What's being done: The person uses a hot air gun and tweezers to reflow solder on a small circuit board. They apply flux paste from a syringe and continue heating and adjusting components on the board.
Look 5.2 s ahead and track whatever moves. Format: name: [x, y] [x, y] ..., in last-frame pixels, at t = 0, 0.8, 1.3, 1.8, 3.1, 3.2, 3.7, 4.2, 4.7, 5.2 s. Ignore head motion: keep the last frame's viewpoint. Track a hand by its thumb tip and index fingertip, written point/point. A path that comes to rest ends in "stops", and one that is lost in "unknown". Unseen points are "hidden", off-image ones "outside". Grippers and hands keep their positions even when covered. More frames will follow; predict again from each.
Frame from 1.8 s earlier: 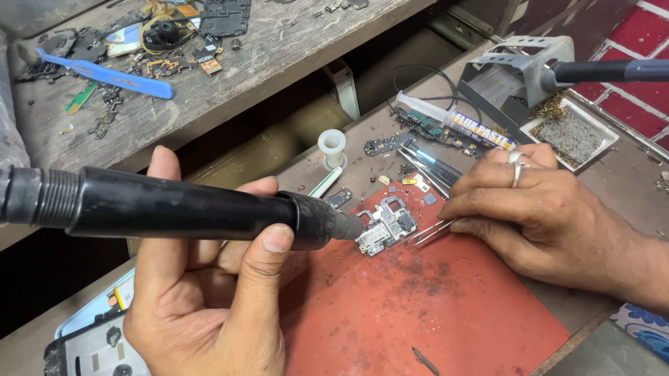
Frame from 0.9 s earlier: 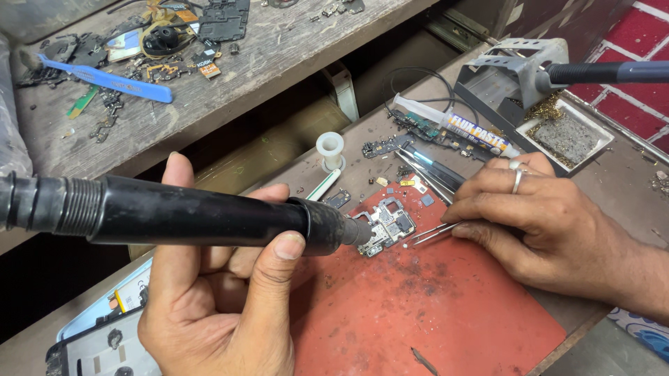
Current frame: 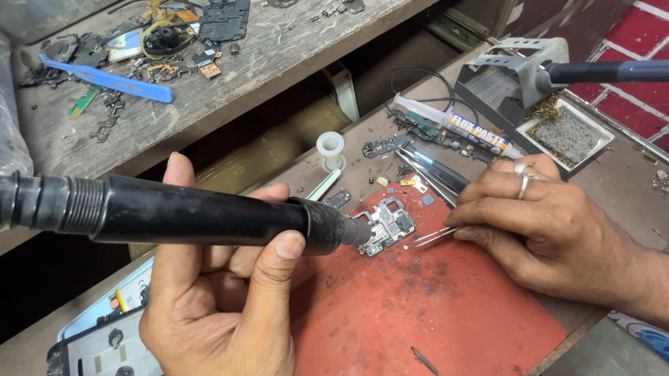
black hot air gun: [204, 217] [206, 217] [211, 220] [210, 220] [212, 220] [211, 219] [199, 219] [204, 219] [202, 221] [193, 229]
metal tweezers: [441, 234] [437, 240] [438, 237] [442, 232] [448, 244] [446, 233] [441, 228] [441, 229] [439, 228] [415, 234]
left hand: [292, 233]/[179, 164] [292, 233]/[180, 165] [296, 235]/[186, 167] [296, 234]/[186, 168] [296, 234]/[188, 164] [297, 235]/[189, 165] [290, 234]/[179, 168] [292, 236]/[183, 168] [290, 237]/[182, 170] [280, 245]/[172, 175]
right hand: [465, 236]/[460, 229] [471, 238]/[459, 233] [472, 237]/[460, 229] [467, 241]/[462, 229] [504, 254]/[479, 236] [488, 240]/[472, 220] [463, 227]/[457, 220] [460, 228]/[454, 221] [462, 232]/[458, 222] [434, 241]/[429, 229]

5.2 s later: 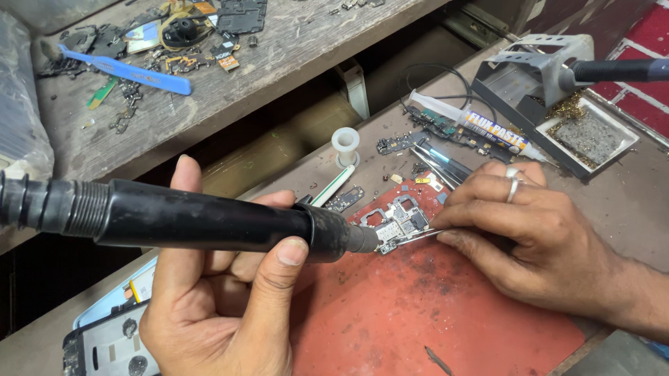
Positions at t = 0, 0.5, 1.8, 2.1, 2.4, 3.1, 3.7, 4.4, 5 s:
black hot air gun: [208, 222] [225, 223] [237, 223] [233, 224] [216, 222] [200, 231] [205, 223] [215, 223] [235, 220]
left hand: [294, 240]/[188, 168] [303, 243]/[200, 171] [312, 246]/[212, 171] [310, 247]/[208, 170] [300, 243]/[193, 168] [290, 243]/[178, 174] [291, 242]/[181, 173] [298, 243]/[195, 174] [309, 245]/[211, 173]

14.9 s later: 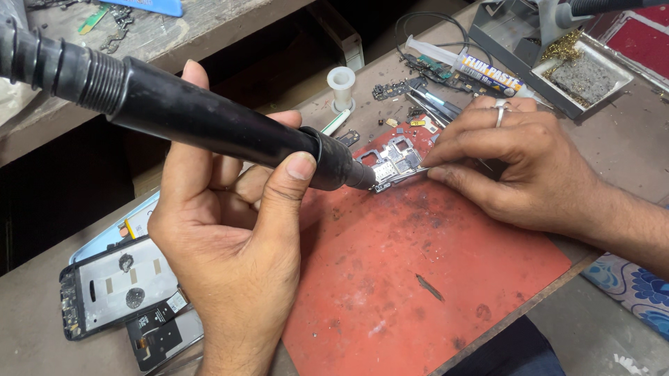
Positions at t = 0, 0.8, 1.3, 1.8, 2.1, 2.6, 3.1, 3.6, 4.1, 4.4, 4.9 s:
black hot air gun: [216, 122] [217, 124] [219, 125] [215, 128] [185, 125] [150, 115] [150, 109] [156, 112] [159, 115] stops
metal tweezers: [417, 172] [417, 173] [418, 168] [427, 148] [439, 134] [418, 137] [391, 145] [390, 147] stops
left hand: [299, 152]/[192, 74] [297, 155]/[191, 75] [300, 154]/[192, 74] [303, 154]/[186, 73] [281, 147]/[157, 72] [260, 135]/[120, 66] [258, 129]/[119, 58] [265, 133]/[124, 59] [262, 136]/[134, 66] stops
right hand: [440, 171]/[434, 164] [439, 172]/[433, 164] [439, 169]/[434, 159] [450, 153]/[442, 142] [460, 142]/[452, 128] [433, 145]/[429, 131] [409, 152]/[398, 144] [410, 153]/[398, 147] [405, 149]/[392, 144] stops

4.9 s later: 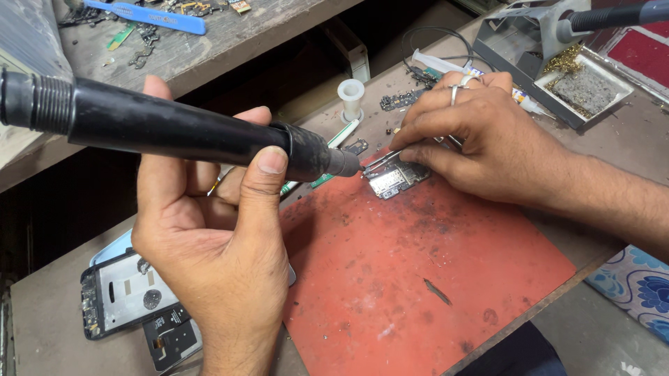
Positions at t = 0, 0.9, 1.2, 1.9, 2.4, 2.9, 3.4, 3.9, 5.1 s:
black hot air gun: [179, 131] [184, 132] [183, 133] [191, 134] [203, 137] [211, 138] [211, 140] [208, 139] [198, 138]
metal tweezers: [391, 156] [390, 157] [391, 158] [444, 167] [442, 170] [443, 174] [445, 176] [447, 169] [419, 174]
left hand: [273, 150]/[158, 82] [273, 152]/[162, 85] [272, 151]/[163, 85] [284, 154]/[172, 87] [294, 159]/[184, 91] [300, 158]/[192, 87] [300, 160]/[190, 91] [298, 161]/[188, 91] [290, 158]/[182, 92]
right hand: [409, 158]/[398, 154] [410, 158]/[397, 158] [415, 155]/[401, 154] [469, 171]/[463, 165] [467, 174]/[462, 167] [468, 175]/[461, 170] [470, 176]/[463, 170] [474, 170]/[467, 163] [443, 174]/[437, 165]

